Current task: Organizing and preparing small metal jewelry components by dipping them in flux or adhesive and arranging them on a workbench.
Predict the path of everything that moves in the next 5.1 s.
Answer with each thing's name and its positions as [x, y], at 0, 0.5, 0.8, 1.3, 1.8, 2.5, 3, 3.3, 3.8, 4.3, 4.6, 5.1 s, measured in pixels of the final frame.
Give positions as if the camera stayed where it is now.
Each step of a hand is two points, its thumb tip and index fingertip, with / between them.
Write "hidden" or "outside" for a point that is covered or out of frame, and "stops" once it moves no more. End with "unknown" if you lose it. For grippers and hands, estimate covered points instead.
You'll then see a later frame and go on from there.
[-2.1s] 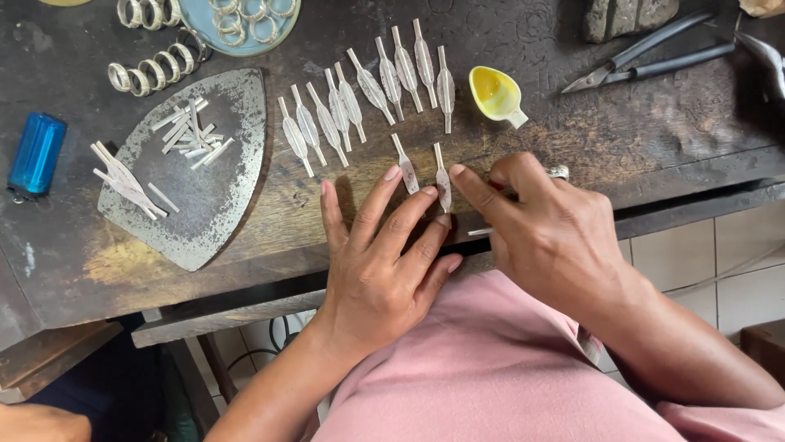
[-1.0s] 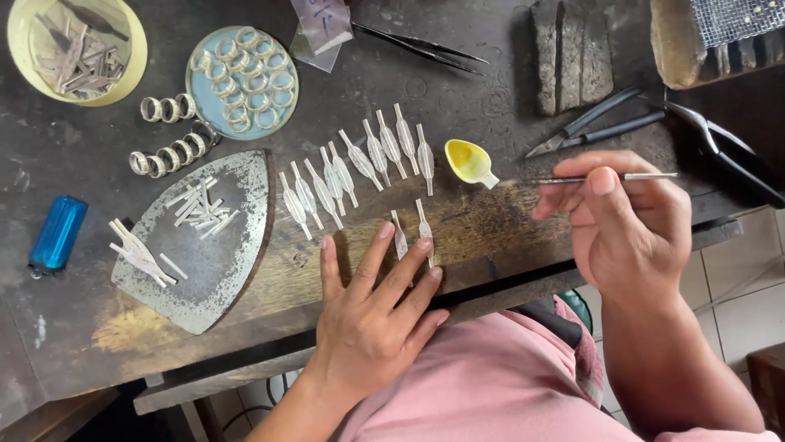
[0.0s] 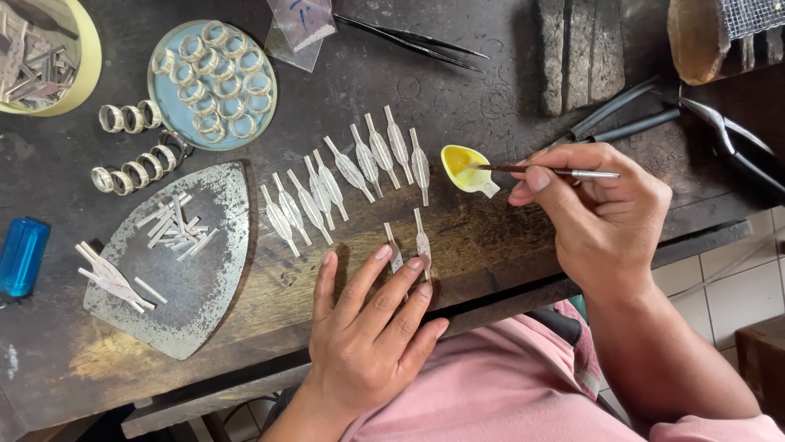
thin paintbrush: [542, 171] [552, 172] [538, 233] [496, 248] [491, 247] [500, 253] [540, 174] [541, 176] [504, 254] [488, 258] [488, 257] [550, 183]
right hand: [528, 169]/[534, 163] [544, 165]/[545, 162] [531, 227]/[535, 220] [481, 249]/[487, 241] [478, 246]/[484, 239] [489, 253]/[492, 246] [540, 169]/[538, 164] [538, 173]/[540, 166] [504, 253]/[506, 237] [483, 256]/[480, 244] [483, 255]/[480, 246] [549, 181]/[549, 174]

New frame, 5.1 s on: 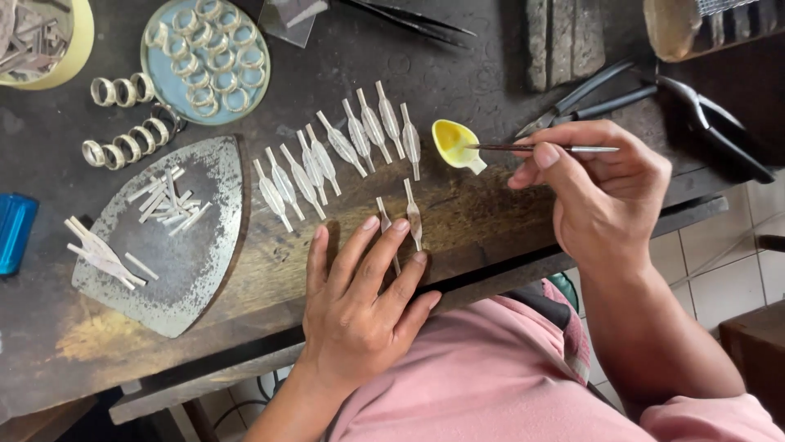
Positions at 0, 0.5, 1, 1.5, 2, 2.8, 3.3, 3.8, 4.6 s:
thin paintbrush: [537, 147] [529, 149] [486, 228] [481, 226] [483, 227] [482, 221] [485, 228] [502, 221] [514, 158]
right hand: [537, 148]/[537, 142] [530, 148]/[529, 139] [482, 233]/[478, 219] [477, 230]/[471, 219] [477, 228]/[473, 220] [477, 217]/[475, 213] [483, 230]/[479, 225] [504, 226]/[496, 221] [480, 152]/[456, 136]

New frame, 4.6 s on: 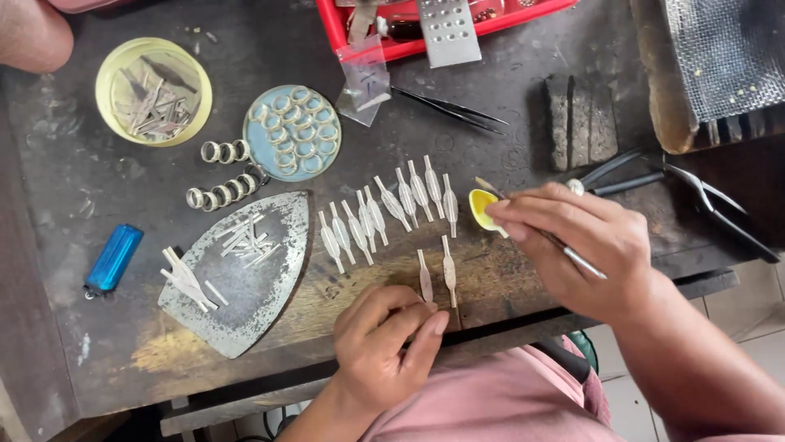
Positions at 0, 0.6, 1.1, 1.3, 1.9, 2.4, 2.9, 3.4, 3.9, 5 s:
thin paintbrush: [541, 228] [474, 113] [400, 175] [356, 212] [306, 222] [550, 240] [573, 263] [562, 259] [526, 255] [499, 252]
dark metal tweezers: [449, 108] [437, 98] [491, 190] [350, 242] [296, 237] [540, 248] [568, 272] [555, 268] [528, 267] [502, 264]
leaf-shaped silver ring blank: [449, 271] [449, 271] [449, 271] [449, 271] [449, 271] [449, 271] [449, 262] [439, 269] [432, 274] [427, 276]
leaf-shaped silver ring blank: [426, 281] [426, 281] [426, 281] [426, 281] [426, 281] [426, 281] [426, 281] [415, 269] [413, 267] [408, 271]
small thin silver strip: [266, 254] [266, 254] [266, 254] [266, 254] [263, 265] [453, 265] [477, 266] [476, 265] [444, 277] [419, 276]
left hand: [446, 311]/[435, 309] [417, 318]/[397, 334] [416, 316]/[400, 328] [407, 317]/[395, 329] [405, 314]/[391, 329] [451, 300]/[426, 302] [461, 286]/[436, 284] [408, 283]/[420, 280] [396, 292]/[409, 279] [398, 296]/[399, 289]
right hand: [514, 222]/[495, 207] [470, 122]/[450, 122] [481, 197]/[467, 173] [338, 250]/[329, 228] [285, 253]/[280, 240] [500, 260]/[511, 244] [534, 275]/[540, 262] [526, 271]/[525, 266] [496, 276]/[493, 265] [468, 275]/[470, 263]

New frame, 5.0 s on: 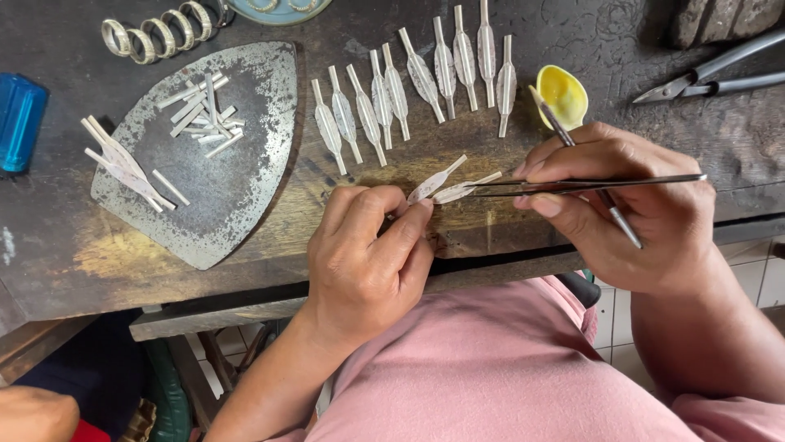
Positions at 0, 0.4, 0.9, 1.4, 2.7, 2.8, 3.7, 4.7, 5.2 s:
thin paintbrush: [585, 167] [615, 166] [621, 167] [604, 190] [592, 183] [592, 184] [588, 207] [601, 198] [585, 197]
dark metal tweezers: [586, 185] [613, 175] [619, 174] [600, 202] [584, 196] [584, 196] [582, 221] [597, 213] [575, 211]
small thin silver strip: [456, 192] [469, 191] [476, 196] [472, 191] stops
left hand: [421, 214]/[424, 205] [430, 214]/[434, 213] [446, 229]/[451, 228] [464, 240]/[473, 230] [467, 241]/[473, 228] [467, 241]/[473, 228] [467, 238]/[469, 227] [465, 238]/[474, 230] [472, 237]/[462, 236]
right hand: [529, 195]/[534, 178] [564, 176]/[564, 165] [569, 176]/[567, 166] [555, 196]/[555, 185] [544, 188]/[545, 176] [543, 188]/[544, 176] [534, 219]/[546, 205] [549, 205]/[557, 196] [531, 199]/[542, 192]

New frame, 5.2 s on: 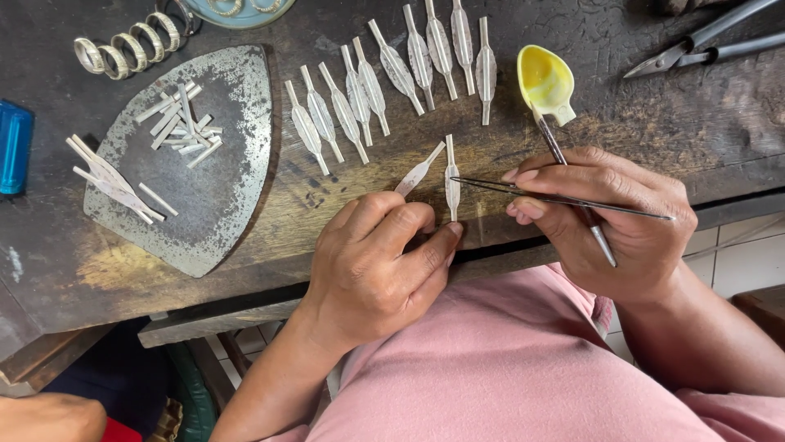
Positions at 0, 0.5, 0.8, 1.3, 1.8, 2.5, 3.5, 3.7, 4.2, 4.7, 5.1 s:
thin paintbrush: [573, 184] [574, 192] [571, 194] [584, 186] [580, 184] [577, 183] [578, 186] [578, 186] [589, 191] [580, 203] [584, 203]
dark metal tweezers: [563, 199] [567, 208] [565, 208] [576, 198] [571, 197] [568, 196] [570, 198] [570, 199] [580, 202] [571, 213] [574, 213]
left hand: [456, 233]/[447, 232] [452, 234]/[446, 232] [450, 234]/[445, 232] [457, 232]/[454, 207] [474, 235]/[455, 192] [478, 232]/[456, 189] [477, 237]/[456, 192] [475, 237]/[457, 192] [444, 263]/[432, 241] [465, 272]/[446, 250] [468, 276]/[448, 251]
right hand: [517, 189]/[528, 181] [520, 202]/[525, 189] [515, 207]/[523, 192] [526, 195]/[537, 183] [524, 184]/[534, 178] [522, 188]/[531, 179] [522, 191]/[535, 181] [521, 190]/[535, 183] [533, 198]/[541, 188] [522, 210]/[537, 201] [528, 211]/[535, 203]

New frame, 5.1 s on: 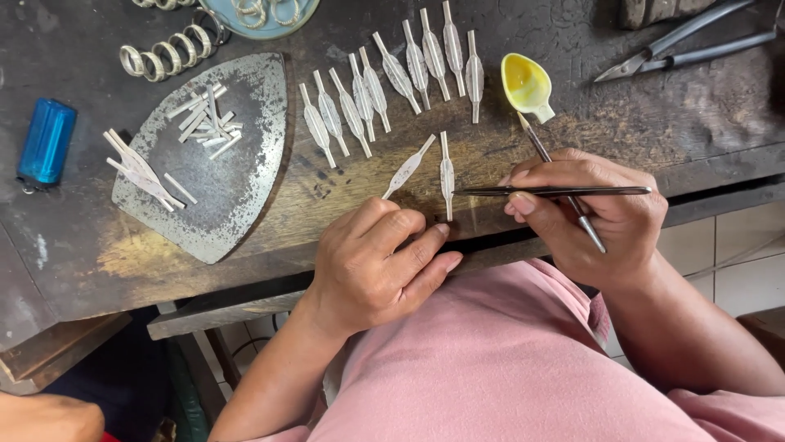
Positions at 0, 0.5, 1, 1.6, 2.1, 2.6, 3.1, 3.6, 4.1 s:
thin paintbrush: [561, 180] [588, 157] [578, 146] [573, 144] [573, 141] [600, 130] [664, 84] outside outside
dark metal tweezers: [553, 190] [572, 165] [557, 144] [552, 141] [553, 139] [572, 124] [630, 78] outside outside
leaf-shaped silver ring blank: [446, 177] [446, 177] [446, 177] [449, 191] [452, 195] [462, 195] [487, 170] [487, 24] outside
small thin silver strip: [446, 178] [446, 178] [446, 178] [449, 193] [452, 196] [461, 196] [487, 172] [486, 24] outside
left hand: [460, 248]/[442, 228] [466, 273]/[449, 248] [467, 266]/[443, 243] [467, 274]/[439, 257] [465, 278]/[430, 268] [431, 264]/[419, 264] [444, 246]/[446, 248] [429, 240]/[435, 242] [431, 243]/[433, 241]
right hand: [512, 190]/[519, 183] [546, 168]/[542, 148] [530, 138]/[536, 133] [525, 135]/[526, 134] [526, 134]/[526, 134] [557, 117]/[550, 121] [614, 64]/[622, 137] outside outside

